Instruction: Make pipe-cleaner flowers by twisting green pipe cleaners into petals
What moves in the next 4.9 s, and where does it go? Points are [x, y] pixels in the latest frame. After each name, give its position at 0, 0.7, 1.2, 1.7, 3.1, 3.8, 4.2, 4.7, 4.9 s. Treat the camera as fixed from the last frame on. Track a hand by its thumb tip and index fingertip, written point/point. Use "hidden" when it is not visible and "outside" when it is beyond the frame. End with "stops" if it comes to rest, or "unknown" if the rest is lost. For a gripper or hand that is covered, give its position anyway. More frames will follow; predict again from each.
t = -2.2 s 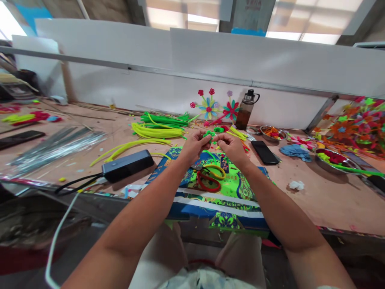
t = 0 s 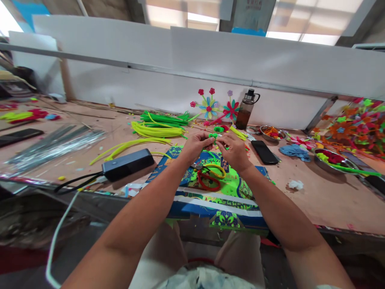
right hand: [217, 143]/[214, 144] [219, 143]/[218, 145] [218, 142]/[219, 144] [219, 146]/[217, 148] [220, 144]/[221, 147] [222, 141]/[222, 144] [216, 143]/[219, 146] stops

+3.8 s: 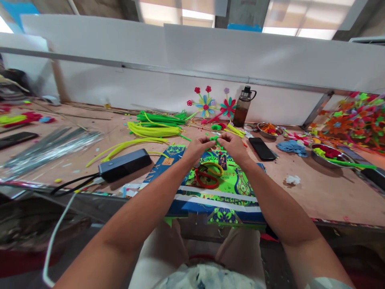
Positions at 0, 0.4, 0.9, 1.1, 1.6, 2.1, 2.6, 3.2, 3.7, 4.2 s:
left hand: [218, 144]/[215, 144] [214, 139]/[210, 140] [213, 142]/[212, 140] [209, 139]/[207, 138] [211, 140]/[208, 141] [213, 138]/[209, 140] [213, 142]/[211, 141] [216, 142]/[215, 142] [213, 140]/[210, 138] [214, 141]/[212, 139]
right hand: [218, 139]/[219, 141] [212, 140]/[216, 144] [212, 144]/[215, 146] [210, 144]/[215, 145] [207, 148]/[202, 149] [212, 145]/[212, 148] [214, 148]/[212, 148] [219, 147]/[220, 146] [216, 141]/[216, 141] [218, 141]/[216, 142]

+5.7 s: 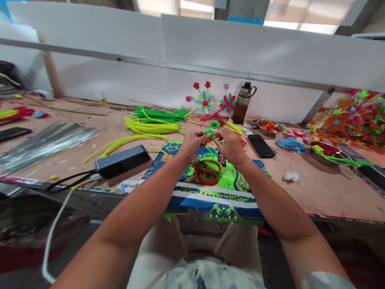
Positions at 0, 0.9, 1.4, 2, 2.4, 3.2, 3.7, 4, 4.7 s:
right hand: [215, 140]/[214, 139] [216, 141]/[213, 142] [217, 139]/[219, 143] [216, 140]/[214, 139] [218, 139]/[222, 143] [216, 135]/[217, 138] [215, 137]/[218, 141] [215, 137]/[218, 139] [218, 134]/[219, 134]

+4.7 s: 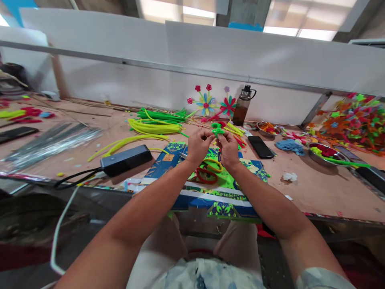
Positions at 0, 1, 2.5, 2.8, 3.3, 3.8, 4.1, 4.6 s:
green pipe-cleaner flower: [217, 132] [216, 138] [212, 135] [212, 135] [213, 135] [213, 138] stops
right hand: [218, 134]/[219, 135] [215, 142]/[217, 143] [213, 138]/[219, 143] [214, 139]/[218, 143] [217, 137]/[218, 141] [218, 139]/[219, 144] [219, 139]/[220, 145] [216, 142]/[214, 142]

